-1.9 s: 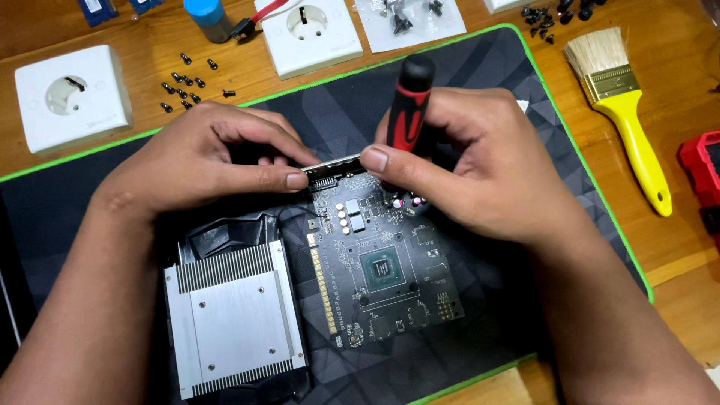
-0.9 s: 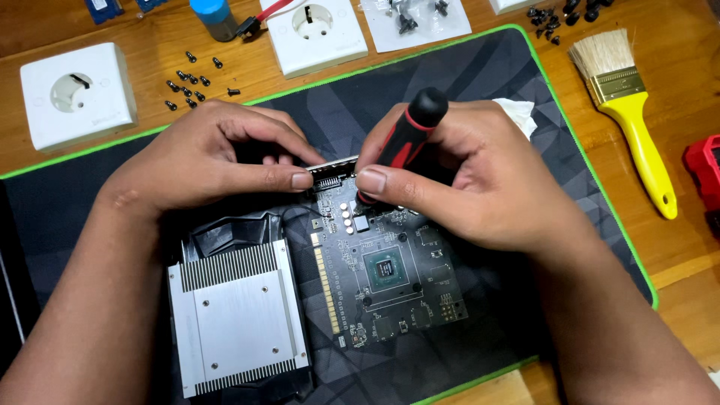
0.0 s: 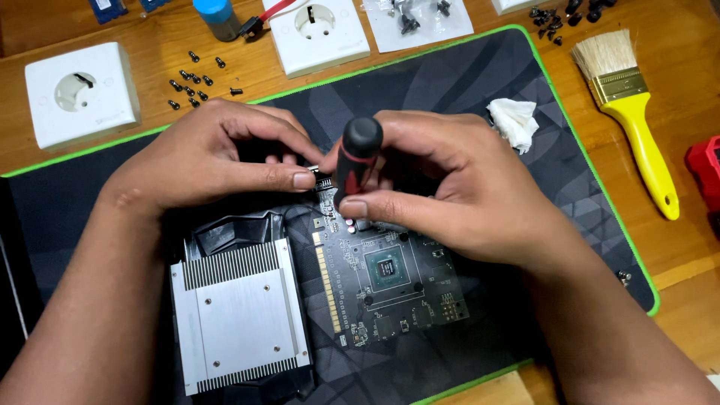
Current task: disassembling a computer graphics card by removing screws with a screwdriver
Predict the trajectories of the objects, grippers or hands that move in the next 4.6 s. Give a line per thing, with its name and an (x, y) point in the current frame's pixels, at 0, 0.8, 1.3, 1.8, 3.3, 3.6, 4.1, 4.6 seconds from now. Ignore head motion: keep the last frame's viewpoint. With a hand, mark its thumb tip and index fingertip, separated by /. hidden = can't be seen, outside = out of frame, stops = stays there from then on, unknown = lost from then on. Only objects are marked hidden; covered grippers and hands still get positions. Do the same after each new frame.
red and black screwdriver: (353, 174) (327, 114) (327, 73) (357, 86) (367, 227) (365, 246) (360, 253) (359, 242)
left hand: (310, 188)/(328, 168) (322, 95)/(305, 38) (280, 58)/(265, 27) (308, 83)/(298, 117) (307, 129)/(347, 83) (305, 145)/(349, 117) (312, 153)/(351, 127) (314, 162)/(350, 141)
right hand: (339, 210)/(332, 170) (348, 194)/(350, 156) (397, 120)/(422, 83) (442, 105)/(422, 53) (356, 282)/(340, 256) (348, 298)/(342, 295) (358, 300)/(364, 297) (362, 293)/(367, 286)

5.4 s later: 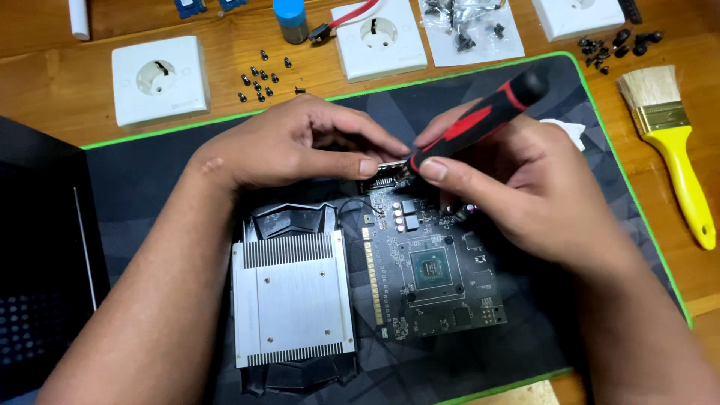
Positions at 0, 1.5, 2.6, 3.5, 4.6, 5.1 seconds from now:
red and black screwdriver: (459, 134) (439, 182) (441, 186) (443, 182) (441, 172) (440, 176)
right hand: (428, 170)/(425, 156) (406, 199)/(396, 174) (403, 204)/(398, 186) (405, 199)/(405, 185) (405, 191)/(405, 176) (405, 193)/(403, 177)

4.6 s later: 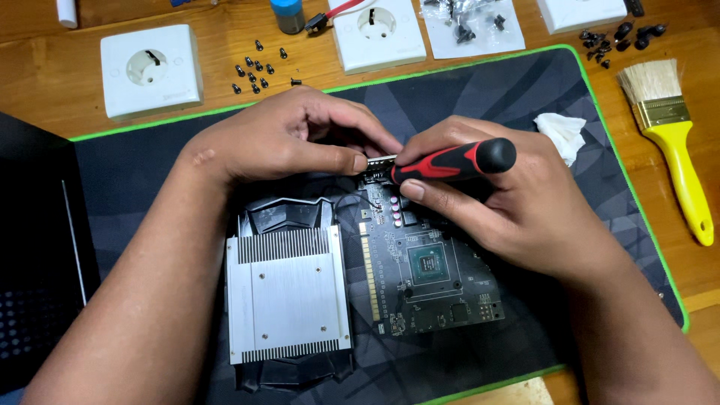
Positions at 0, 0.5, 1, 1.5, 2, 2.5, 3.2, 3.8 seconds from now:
red and black screwdriver: (442, 165) (442, 170) (443, 169) (445, 168) (445, 169) (451, 165) (452, 163) (458, 157)
right hand: (405, 185)/(405, 170) (405, 186)/(404, 170) (406, 188)/(406, 174) (406, 185)/(406, 173) (407, 183)/(407, 173) (409, 181)/(411, 170) (410, 183)/(414, 170) (417, 176)/(421, 167)

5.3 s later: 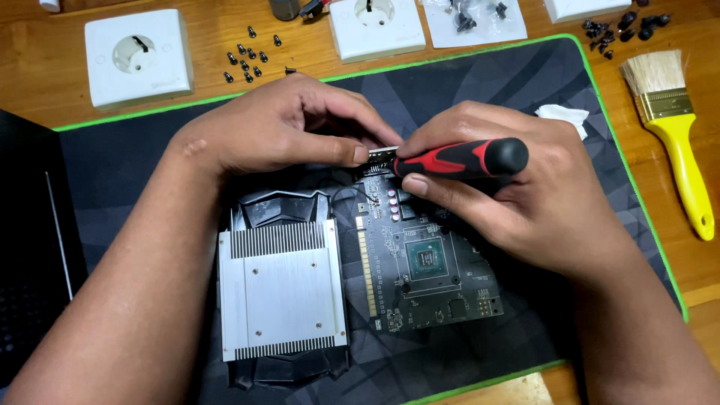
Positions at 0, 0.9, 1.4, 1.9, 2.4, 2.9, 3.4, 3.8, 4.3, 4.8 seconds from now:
red and black screwdriver: (450, 161) (445, 166) (455, 157) (460, 153) (464, 152) (446, 167) (446, 167) (442, 169) (460, 152) (462, 148)
right hand: (404, 178)/(408, 163) (402, 184)/(402, 172) (409, 176)/(413, 162) (415, 171)/(418, 160) (415, 172)/(419, 161) (403, 185)/(403, 170) (402, 185)/(403, 168) (399, 187)/(400, 172) (413, 171)/(417, 162) (415, 168)/(423, 156)

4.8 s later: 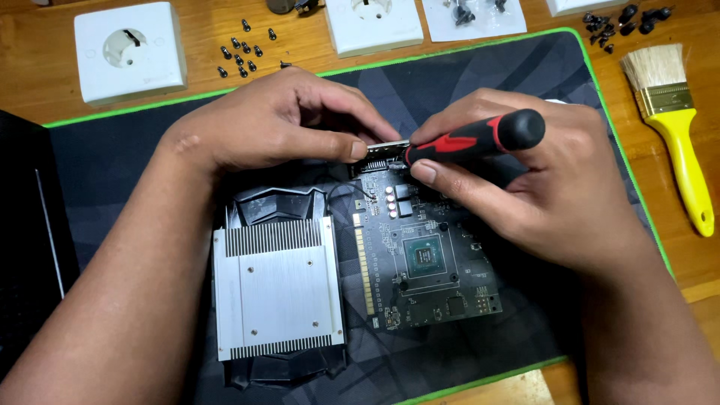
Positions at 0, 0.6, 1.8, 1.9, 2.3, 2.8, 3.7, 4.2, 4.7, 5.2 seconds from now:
red and black screwdriver: (461, 143) (451, 155) (444, 162) (451, 157) (462, 147) (469, 148) (467, 147) (458, 152) (454, 154) (470, 126)
right hand: (413, 164)/(421, 151) (405, 171)/(409, 158) (400, 179)/(401, 165) (403, 175)/(406, 161) (413, 167)/(416, 156) (414, 170)/(414, 157) (414, 167)/(417, 156) (408, 170)/(412, 159) (408, 171)/(411, 160) (423, 166)/(434, 153)

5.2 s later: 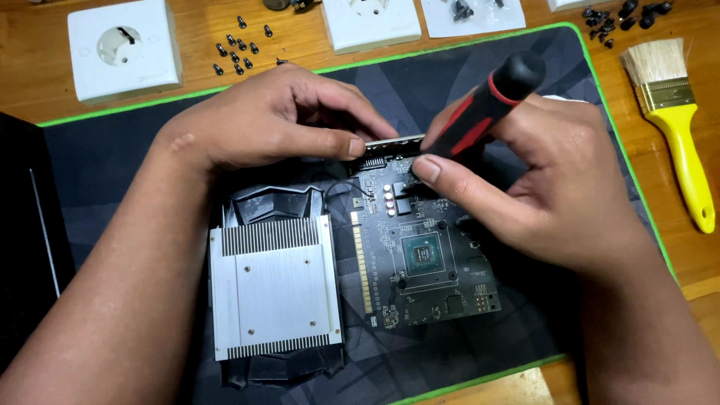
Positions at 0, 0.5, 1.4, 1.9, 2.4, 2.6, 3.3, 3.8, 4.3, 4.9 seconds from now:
red and black screwdriver: (468, 121) (460, 129) (458, 132) (450, 138) (479, 123) (478, 124) (475, 127) (472, 129) (477, 128) (467, 135)
right hand: (421, 163)/(431, 150) (414, 172)/(429, 154) (414, 173)/(428, 163) (412, 180)/(424, 167) (451, 153)/(457, 152) (452, 155)/(458, 150) (450, 157)/(453, 148) (444, 158)/(452, 150) (442, 159)/(450, 152) (437, 163)/(443, 154)

